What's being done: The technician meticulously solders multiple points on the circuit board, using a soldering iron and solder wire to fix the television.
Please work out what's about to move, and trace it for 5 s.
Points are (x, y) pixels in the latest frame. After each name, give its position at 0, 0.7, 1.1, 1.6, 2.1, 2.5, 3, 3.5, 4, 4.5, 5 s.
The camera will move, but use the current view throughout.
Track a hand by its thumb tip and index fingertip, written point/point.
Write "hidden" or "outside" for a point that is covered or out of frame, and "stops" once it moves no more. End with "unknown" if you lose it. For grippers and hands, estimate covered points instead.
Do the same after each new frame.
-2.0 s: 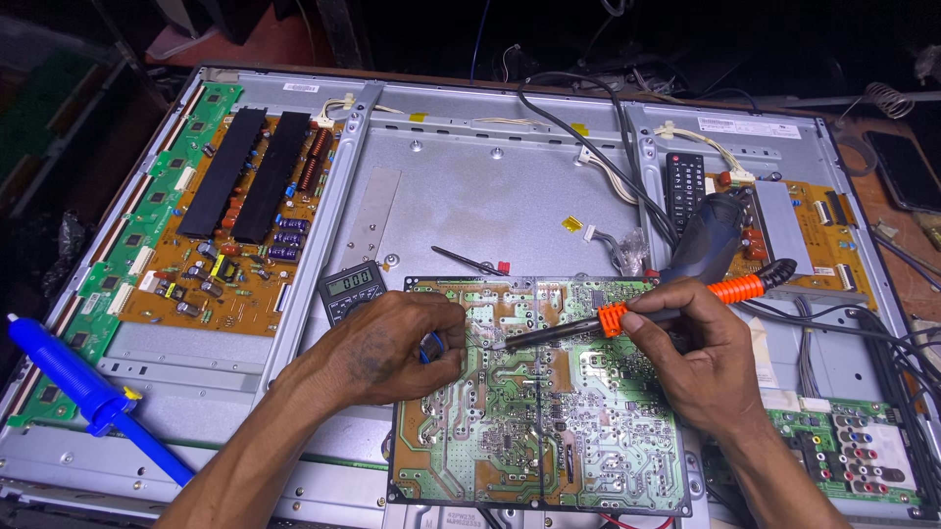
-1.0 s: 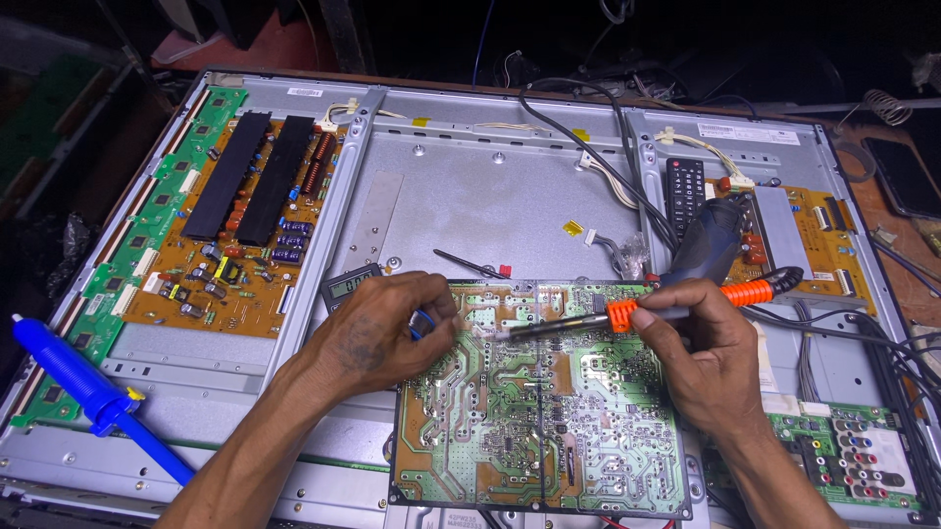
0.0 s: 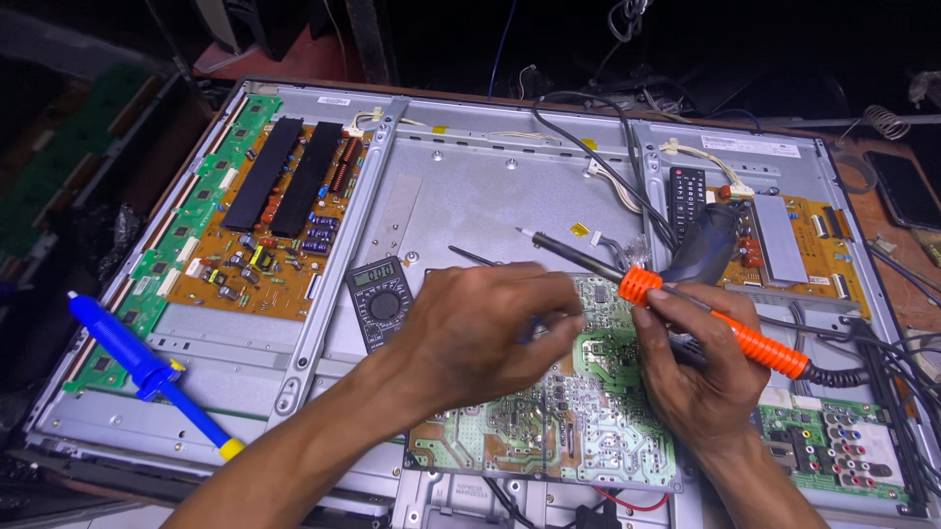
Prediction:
orange and black soldering iron: (653, 294) (672, 290) (671, 299) (637, 310) (619, 313) (606, 327) (594, 329) stops
left hand: (571, 319)/(568, 324) (647, 332)/(638, 326) (631, 323)/(622, 310) (566, 358)/(561, 352) (442, 349)/(436, 337) (425, 361)/(427, 357) stops
right hand: (644, 307)/(658, 297) (667, 315)/(667, 297) (655, 321)/(655, 311) (628, 326)/(627, 317) (628, 315)/(633, 308) (617, 324)/(620, 320) (602, 331)/(605, 323) (602, 329)/(602, 321) stops

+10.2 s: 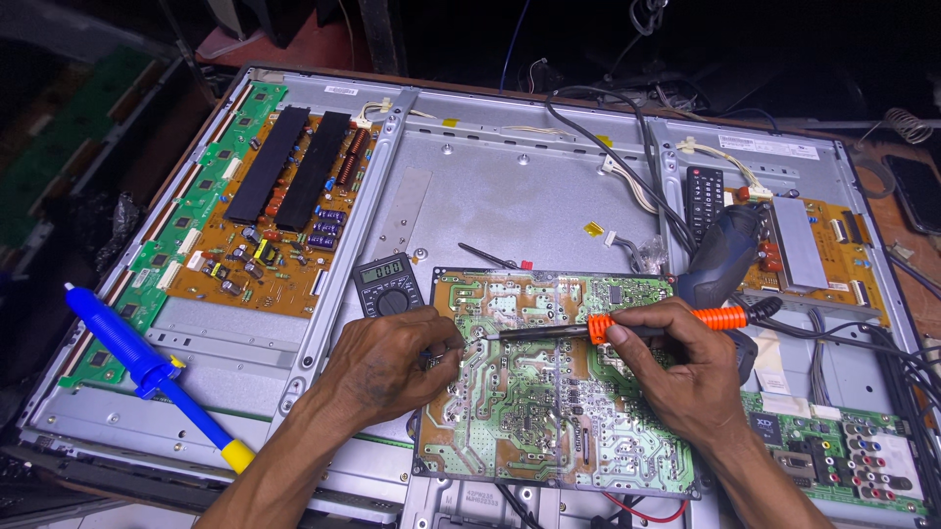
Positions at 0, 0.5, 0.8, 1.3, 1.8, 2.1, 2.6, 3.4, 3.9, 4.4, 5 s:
small blue spool of solder wire: (426, 359) (422, 356) (427, 348) (425, 335) (424, 337) (424, 337) (424, 336) (428, 338) (428, 338) (421, 328) (416, 319)
left hand: (448, 358)/(452, 351) (445, 352)/(449, 350) (445, 347)/(443, 345) (447, 338)/(453, 331) (449, 342)/(454, 338) (449, 342)/(451, 339) (451, 341)/(453, 341) (454, 342)/(459, 338) (455, 340)/(459, 338) (449, 329)/(453, 322) (453, 308)/(445, 312)

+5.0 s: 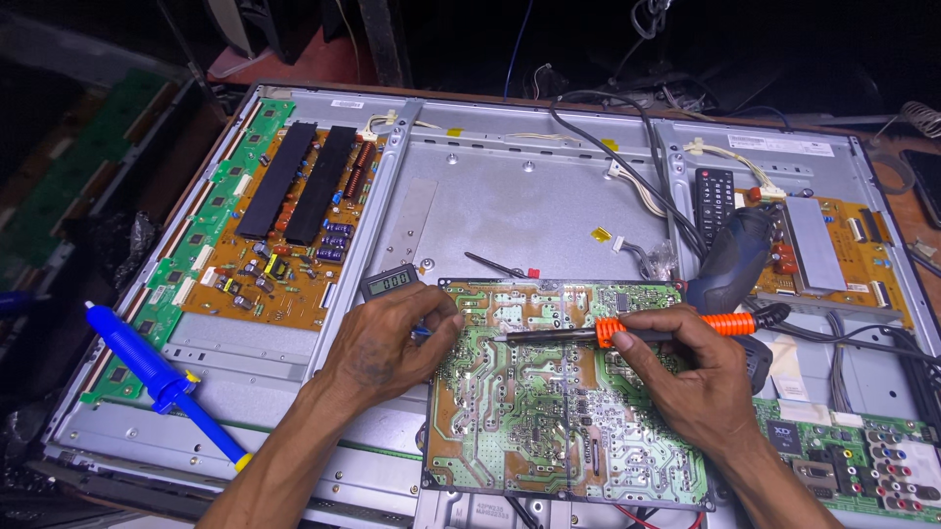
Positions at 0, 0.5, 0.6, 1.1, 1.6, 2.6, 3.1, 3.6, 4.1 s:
orange and black soldering iron: (615, 332) (615, 333) (614, 332) (620, 327) (621, 320) (603, 348) (600, 346) (597, 344) (606, 342)
small blue spool of solder wire: (421, 332) (420, 333) (420, 333) (412, 333) (408, 328) (419, 353) stops
left hand: (456, 320)/(449, 324) (451, 318)/(449, 313) (448, 322)/(449, 313) (434, 331)/(435, 321) (444, 316)/(444, 320) (437, 359)/(450, 356) stops
right hand: (621, 340)/(622, 323) (619, 340)/(622, 320) (619, 339)/(621, 320) (626, 336)/(630, 317) (628, 335)/(632, 311) (607, 361)/(612, 340) (605, 362)/(607, 339) (603, 364)/(605, 336) (611, 359)/(615, 334)

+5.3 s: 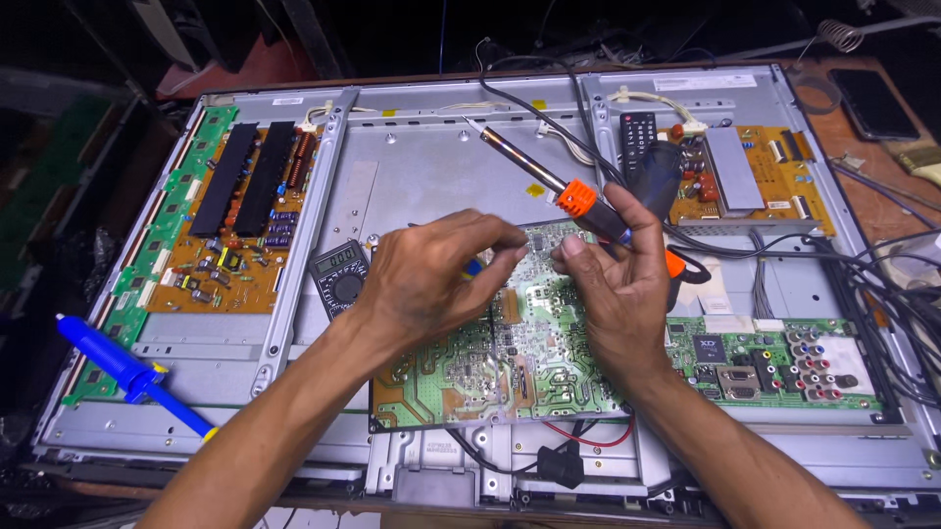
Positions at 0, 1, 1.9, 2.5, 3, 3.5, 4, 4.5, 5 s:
orange and black soldering iron: (585, 203) (576, 216) (597, 237) stops
small blue spool of solder wire: (472, 267) (473, 301) (393, 291) stops
left hand: (514, 241)/(524, 242) (526, 288)/(526, 272) (418, 270)/(431, 258) (421, 271)/(432, 266) stops
right hand: (574, 250)/(608, 202) (556, 261)/(598, 203) (598, 231)/(614, 225) stops

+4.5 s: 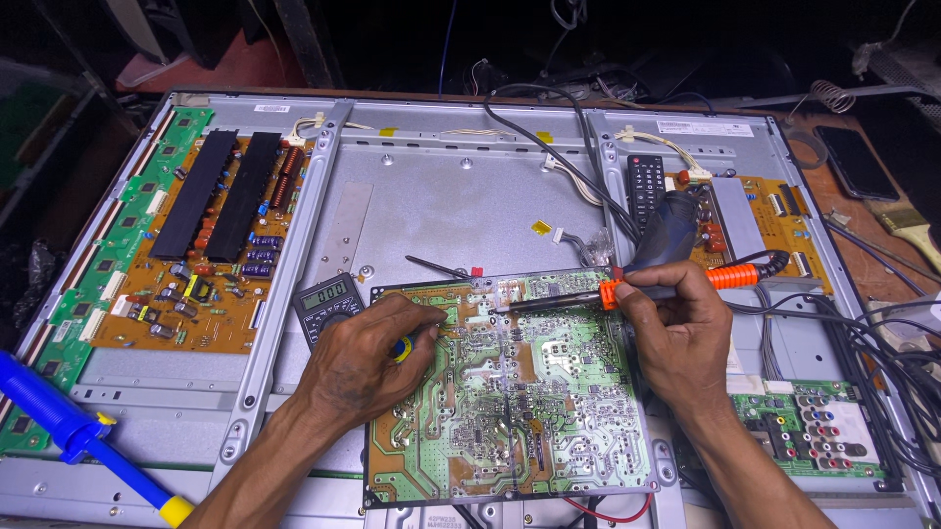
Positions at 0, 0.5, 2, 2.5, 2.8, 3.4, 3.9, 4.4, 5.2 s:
orange and black soldering iron: (619, 294) (617, 295) (620, 325) stops
right hand: (624, 284)/(633, 278) (622, 285)/(632, 278) (616, 343)/(631, 323) (616, 339)/(632, 321) (616, 336)/(630, 317) (618, 335)/(632, 316) stops

